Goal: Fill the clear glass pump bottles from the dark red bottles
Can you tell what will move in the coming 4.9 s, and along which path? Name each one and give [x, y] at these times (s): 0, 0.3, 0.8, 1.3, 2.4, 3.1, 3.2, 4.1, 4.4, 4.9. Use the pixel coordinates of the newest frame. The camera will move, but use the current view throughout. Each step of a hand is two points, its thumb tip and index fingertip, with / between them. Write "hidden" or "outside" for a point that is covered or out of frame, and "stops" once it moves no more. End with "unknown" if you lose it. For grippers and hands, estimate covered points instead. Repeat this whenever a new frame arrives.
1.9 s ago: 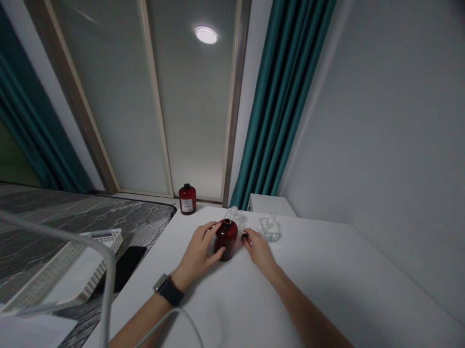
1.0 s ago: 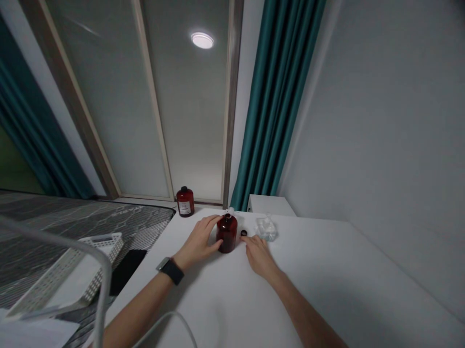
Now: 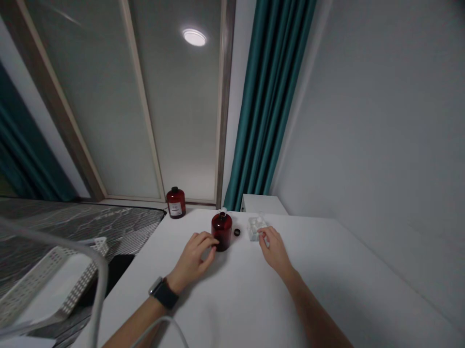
clear square glass bottle: [257, 229] [258, 229] [258, 230] [258, 232] [226, 270] [226, 268] [226, 268] [227, 267] [230, 272] [230, 272]
white pump head with tube: [259, 218] [260, 219] [260, 219] [260, 220] [227, 255] [227, 255] [226, 256] [228, 254] [232, 256] [232, 256]
left hand: [213, 247]/[219, 245] [216, 249]/[223, 249] [217, 250]/[224, 252] [216, 249]/[222, 251] [222, 265]/[227, 254] [229, 263]/[231, 261] [229, 262]/[230, 262] [225, 276]/[225, 261] [230, 277]/[229, 259] [231, 278]/[230, 260]
right hand: [261, 236]/[256, 234] [264, 233]/[262, 224] [259, 234]/[261, 225] [256, 235]/[263, 221] [226, 281]/[230, 243] [228, 286]/[228, 257] [228, 285]/[229, 258] [230, 288]/[230, 256] [233, 271]/[232, 255] [234, 268]/[232, 248]

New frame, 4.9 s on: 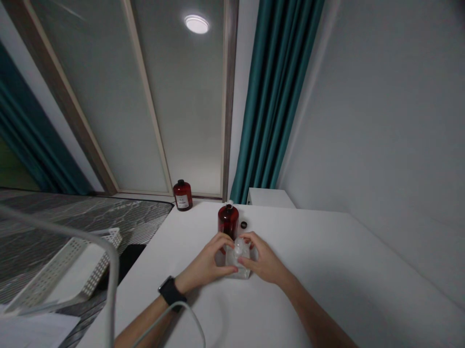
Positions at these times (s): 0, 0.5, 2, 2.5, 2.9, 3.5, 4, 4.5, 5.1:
right hand: [241, 259]/[238, 240] [240, 256]/[239, 232] [238, 256]/[238, 228] [239, 257]/[238, 230] [244, 258]/[238, 229] [240, 257]/[238, 230] [240, 256]/[240, 227] stops

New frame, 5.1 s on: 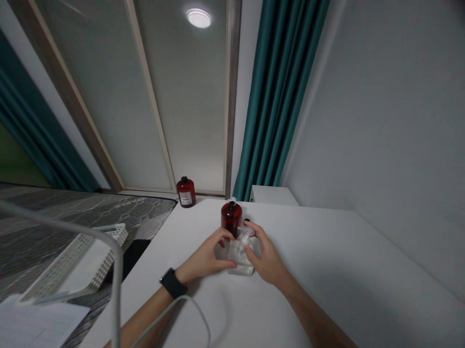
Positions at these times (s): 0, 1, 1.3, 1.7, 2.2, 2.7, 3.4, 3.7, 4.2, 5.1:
white pump head with tube: [246, 238] [255, 233] [259, 231] [262, 230] [261, 228] [261, 228] [264, 228] [264, 229] stops
right hand: [246, 247]/[244, 224] [254, 238]/[255, 219] [257, 236]/[259, 218] [258, 233]/[263, 215] [256, 232]/[262, 213] [257, 233]/[263, 213] [259, 233]/[266, 212] [258, 235]/[266, 213] [258, 238]/[265, 216] [257, 233]/[264, 214]

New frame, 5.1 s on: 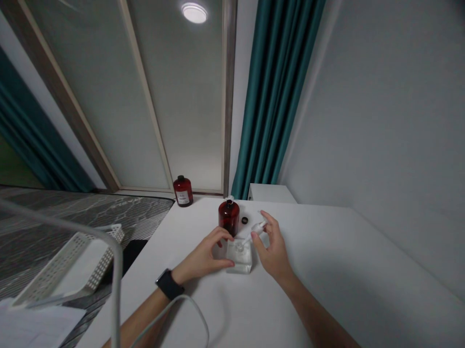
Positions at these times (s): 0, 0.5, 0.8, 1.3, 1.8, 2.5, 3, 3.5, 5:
white pump head with tube: [258, 228] [261, 228] [259, 228] [262, 226] [268, 226] [263, 224] [257, 218] stops
left hand: [235, 263]/[235, 243] [235, 263]/[235, 243] [235, 263]/[235, 244] [235, 262]/[235, 243] [234, 262]/[235, 243] [235, 262]/[235, 244] [234, 262]/[235, 244] [233, 262]/[235, 244] [229, 221]/[229, 200]
right hand: [255, 232]/[262, 212] [255, 231]/[262, 212] [256, 228]/[262, 211] [261, 224]/[265, 210] [267, 224]/[267, 214] [261, 225]/[259, 213] [264, 229]/[260, 217] [262, 242]/[258, 221] [239, 273]/[236, 244]

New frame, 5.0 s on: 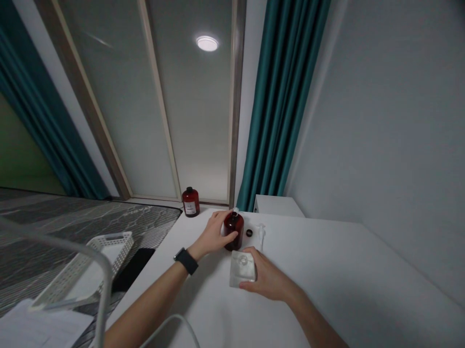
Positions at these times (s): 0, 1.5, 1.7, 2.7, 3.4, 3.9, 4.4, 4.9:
dark red bottle: [233, 231] [223, 252] [221, 251] [222, 254] [223, 254] stops
clear square glass bottle: [243, 270] [253, 253] [253, 254] [249, 260] [247, 259] [248, 259] [250, 259] [252, 259]
left hand: [234, 232]/[234, 211] [231, 267]/[228, 235] [227, 269]/[226, 233] [226, 273]/[228, 239] [229, 272]/[230, 240] [231, 270]/[231, 239] stops
right hand: [243, 287]/[240, 257] [247, 268]/[253, 241] [249, 269]/[254, 240] [247, 275]/[250, 238] [245, 273]/[247, 233] stops

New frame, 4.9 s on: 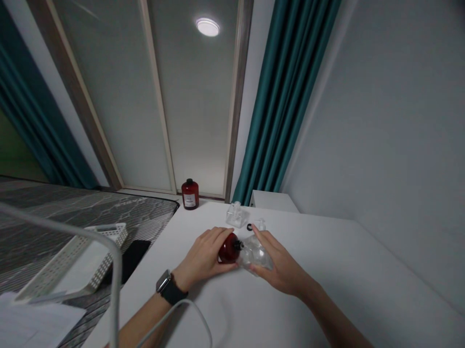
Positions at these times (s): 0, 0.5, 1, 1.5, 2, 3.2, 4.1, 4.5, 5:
clear square glass bottle: [256, 253] [257, 252] [256, 250] [257, 249] [256, 248] [255, 246] stops
right hand: [251, 264]/[250, 225] [252, 262]/[249, 225] [251, 261]/[247, 221] [250, 260]/[246, 220] [250, 259]/[244, 219] [249, 257]/[241, 217] [247, 255]/[240, 214] stops

